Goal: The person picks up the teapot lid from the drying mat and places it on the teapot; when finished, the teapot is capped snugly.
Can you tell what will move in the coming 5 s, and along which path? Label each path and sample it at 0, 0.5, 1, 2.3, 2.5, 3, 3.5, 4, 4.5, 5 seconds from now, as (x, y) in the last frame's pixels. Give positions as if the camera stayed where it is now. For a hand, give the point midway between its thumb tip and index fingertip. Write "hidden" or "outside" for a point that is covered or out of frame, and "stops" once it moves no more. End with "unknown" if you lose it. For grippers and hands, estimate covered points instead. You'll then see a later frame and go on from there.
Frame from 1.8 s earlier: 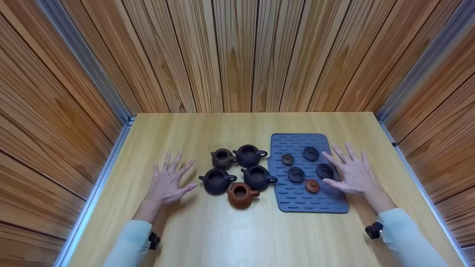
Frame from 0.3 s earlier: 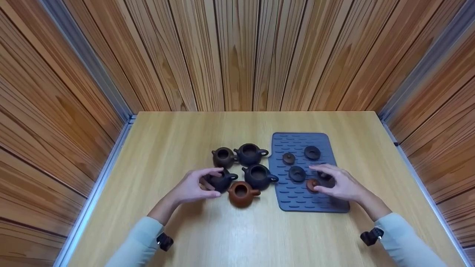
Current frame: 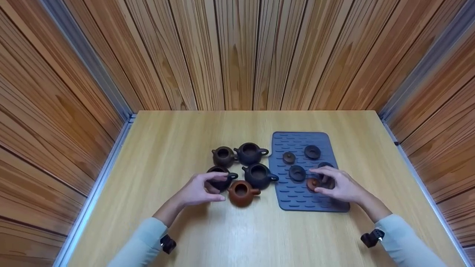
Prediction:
reddish-brown clay teapot lid: (313, 185) (313, 185) (313, 185) (314, 185) (313, 184) (309, 177) (302, 172) (294, 170) (282, 171) (270, 173)
left hand: (230, 187) (236, 191) stops
right hand: (316, 181) (314, 186) (315, 186) (315, 185) (315, 184) (310, 178) (303, 172) (295, 168) (283, 171) (273, 173)

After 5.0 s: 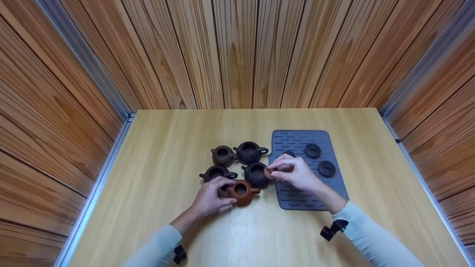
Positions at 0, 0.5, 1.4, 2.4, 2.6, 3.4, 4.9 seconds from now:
reddish-brown clay teapot lid: (270, 172) (259, 173) (246, 179) (240, 187) stops
right hand: (273, 172) (261, 172) (248, 179) (241, 186) stops

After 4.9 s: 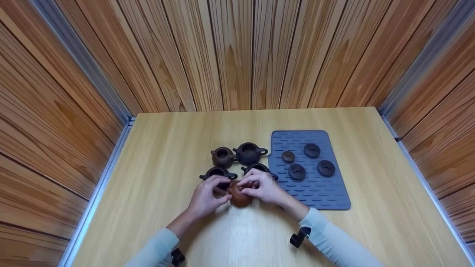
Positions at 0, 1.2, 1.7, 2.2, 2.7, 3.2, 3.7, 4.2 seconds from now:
left hand: (234, 189) (215, 173) (217, 176) stops
right hand: (243, 188) (246, 189) (251, 189) (256, 187) (268, 177) (281, 168) (293, 165) (296, 168)

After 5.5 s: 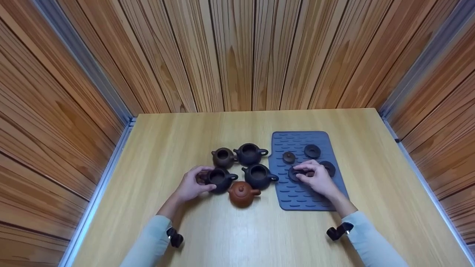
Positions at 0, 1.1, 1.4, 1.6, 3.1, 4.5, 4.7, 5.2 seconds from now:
black clay teapot lid: (295, 174) (295, 173) (295, 173) (296, 172) (275, 163) (242, 164) (237, 165) (225, 168)
right hand: (298, 172) (299, 172) (299, 172) (298, 170) (278, 163) (246, 164) (240, 164) (229, 165)

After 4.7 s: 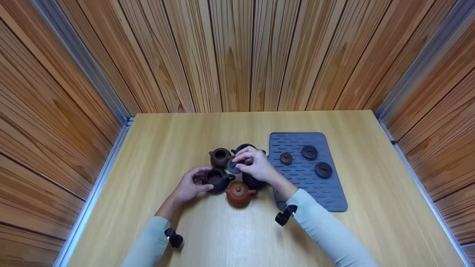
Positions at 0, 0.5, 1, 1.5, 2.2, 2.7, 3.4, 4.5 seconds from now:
black clay teapot lid: (235, 165) (223, 168) (219, 169) (215, 173) stops
right hand: (238, 164) (226, 166) (222, 167) (218, 172) stops

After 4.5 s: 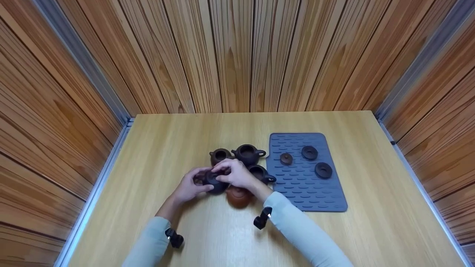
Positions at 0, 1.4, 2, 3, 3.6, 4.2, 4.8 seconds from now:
left hand: (216, 178) (212, 168) (216, 155) (225, 155) stops
right hand: (217, 175) (235, 169) (255, 161) (281, 152) (286, 155) (287, 158) (287, 160)

